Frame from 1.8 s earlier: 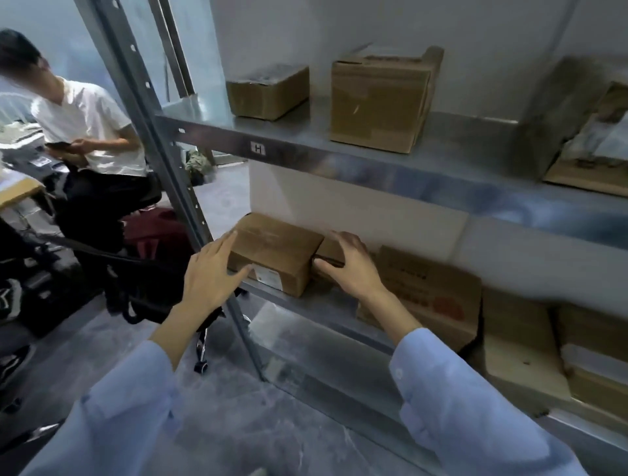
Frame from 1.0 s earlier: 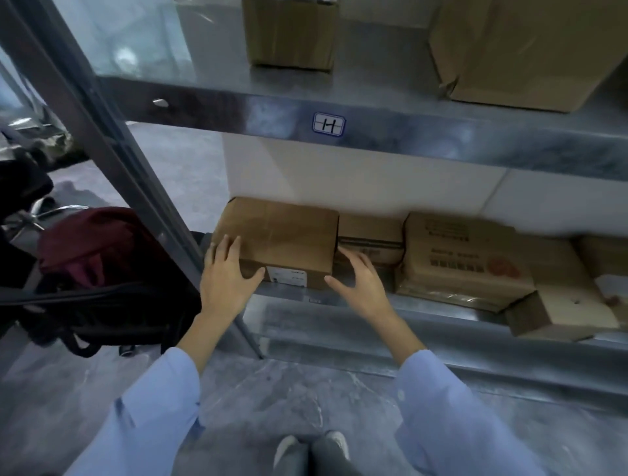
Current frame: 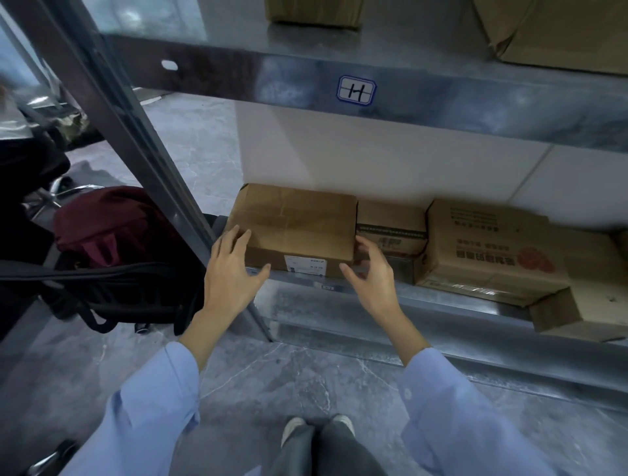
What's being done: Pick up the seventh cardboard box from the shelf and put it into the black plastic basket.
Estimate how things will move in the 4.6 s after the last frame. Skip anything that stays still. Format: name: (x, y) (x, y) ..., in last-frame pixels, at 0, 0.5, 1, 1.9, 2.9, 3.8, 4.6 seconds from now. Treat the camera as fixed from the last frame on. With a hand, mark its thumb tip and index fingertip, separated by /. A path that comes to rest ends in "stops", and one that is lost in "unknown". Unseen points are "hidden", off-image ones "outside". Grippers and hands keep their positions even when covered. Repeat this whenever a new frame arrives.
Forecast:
flat cardboard box with red sticker: (291, 229) (292, 230) (291, 237) (290, 237) (307, 209) (320, 217) (331, 218)
left hand: (268, 263)/(246, 231) (270, 279)/(250, 243) (256, 278)/(237, 249) (244, 270)/(218, 244) (252, 252)/(207, 198) (268, 262)/(235, 212) (284, 276)/(249, 221)
right hand: (342, 266)/(357, 238) (341, 261)/(353, 231) (340, 266)/(352, 238) (339, 265)/(361, 231) (355, 244)/(387, 196) (366, 256)/(402, 197) (380, 270)/(418, 218)

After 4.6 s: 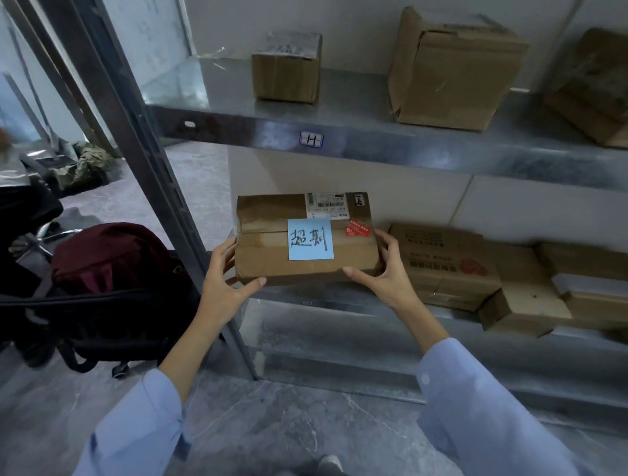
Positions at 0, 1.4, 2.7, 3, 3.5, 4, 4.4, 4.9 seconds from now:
flat cardboard box with red sticker: (306, 238) outside hidden hidden hidden hidden hidden hidden
left hand: (267, 281)/(239, 238) outside unknown

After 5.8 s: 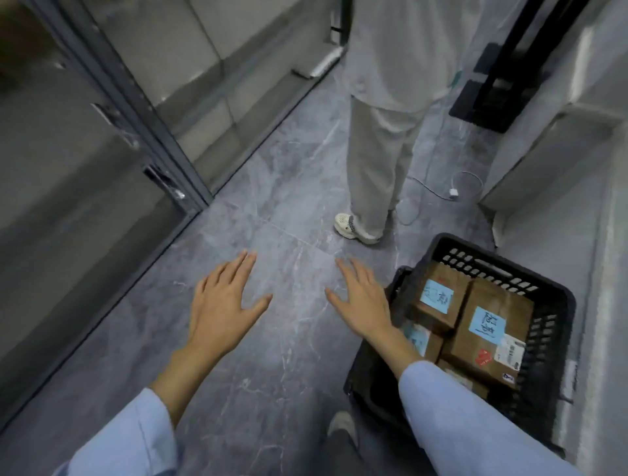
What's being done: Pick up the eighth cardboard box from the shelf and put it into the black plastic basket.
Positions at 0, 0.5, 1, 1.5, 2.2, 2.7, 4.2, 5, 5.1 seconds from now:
left hand: (271, 294)/(253, 253) outside unknown
right hand: (327, 285)/(340, 257) outside unknown

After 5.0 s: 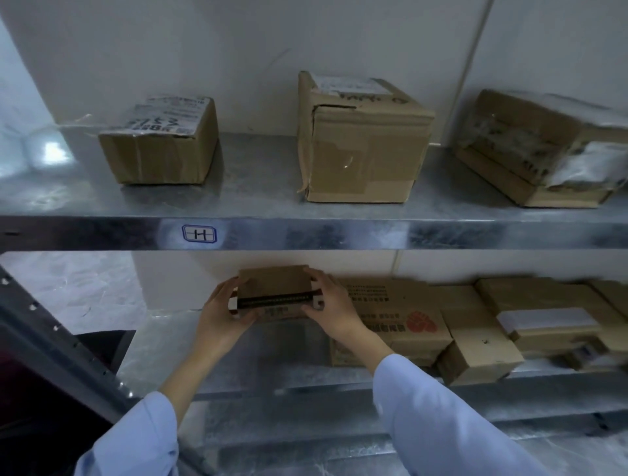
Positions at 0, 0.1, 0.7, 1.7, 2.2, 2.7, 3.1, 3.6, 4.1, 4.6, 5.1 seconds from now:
small cardboard box with black tape: (276, 292) (279, 286) (295, 279) (304, 269) (292, 276) (275, 303) (276, 313) (280, 313) (270, 316) stops
printed cardboard box with red round logo: (394, 318) (394, 318) (394, 318) (394, 318) (394, 318) (394, 318) (394, 318) (394, 318) (394, 318) (381, 319) (381, 316)
left hand: (257, 312)/(248, 279) (259, 308)/(249, 276) (277, 296)/(258, 259) (285, 293)/(265, 257) (276, 304)/(252, 273) (261, 322)/(241, 293) (260, 333)/(245, 305) (269, 322)/(254, 293) (355, 334)/(331, 303) (365, 348)/(333, 315) (363, 346)/(337, 304)
right hand: (303, 303)/(305, 267) (303, 299)/(310, 264) (316, 296)/(335, 253) (322, 291)/(345, 252) (316, 300)/(335, 270) (296, 318)/(306, 283) (297, 328)/(304, 299) (308, 305)/(316, 276) (411, 328)/(425, 293) (421, 341)/(425, 300) (422, 341)/(427, 295)

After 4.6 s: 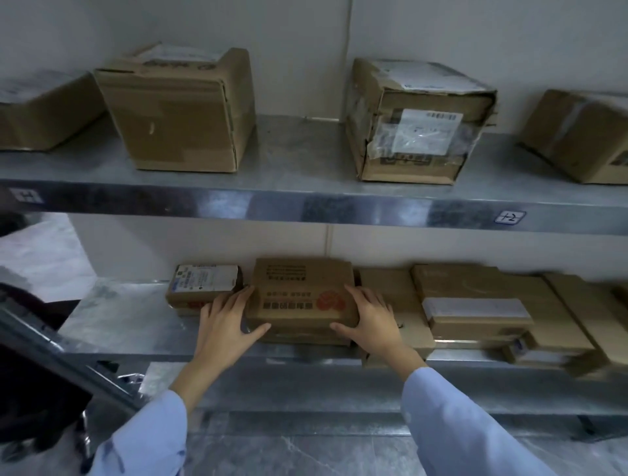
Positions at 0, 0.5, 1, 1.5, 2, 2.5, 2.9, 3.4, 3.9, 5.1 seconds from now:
printed cardboard box with red round logo: (301, 297) (301, 294) (299, 281) (297, 275) (294, 270) (296, 287) (291, 281) (275, 281) (275, 297) (290, 304)
left hand: (270, 322)/(251, 290) (271, 321)/(252, 280) (267, 312)/(243, 259) (261, 305)/(242, 267) (260, 307)/(239, 270) (262, 309)/(238, 269) (259, 310)/(235, 270) (239, 294)/(219, 257) (235, 306)/(220, 265) (252, 334)/(242, 277)
right hand: (331, 320)/(347, 281) (331, 321)/(348, 276) (325, 305)/(360, 264) (329, 305)/(358, 270) (323, 306)/(359, 268) (324, 322)/(357, 275) (330, 314)/(359, 279) (325, 327)/(346, 275) (322, 343)/(362, 270) (320, 373)/(345, 307)

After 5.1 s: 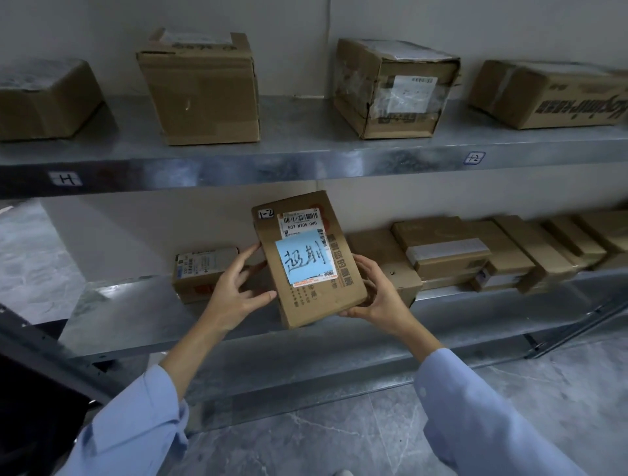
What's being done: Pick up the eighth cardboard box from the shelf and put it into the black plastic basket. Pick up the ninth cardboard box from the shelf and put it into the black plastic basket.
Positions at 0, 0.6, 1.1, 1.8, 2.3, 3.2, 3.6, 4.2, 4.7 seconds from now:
printed cardboard box with red round logo: (308, 258) (368, 258) outside outside hidden outside outside outside outside
left hand: (275, 294)/(259, 244) (340, 317)/(323, 253) outside/(575, 374) outside outside outside outside outside outside
right hand: (339, 315)/(350, 258) (384, 328)/(409, 268) outside outside unknown

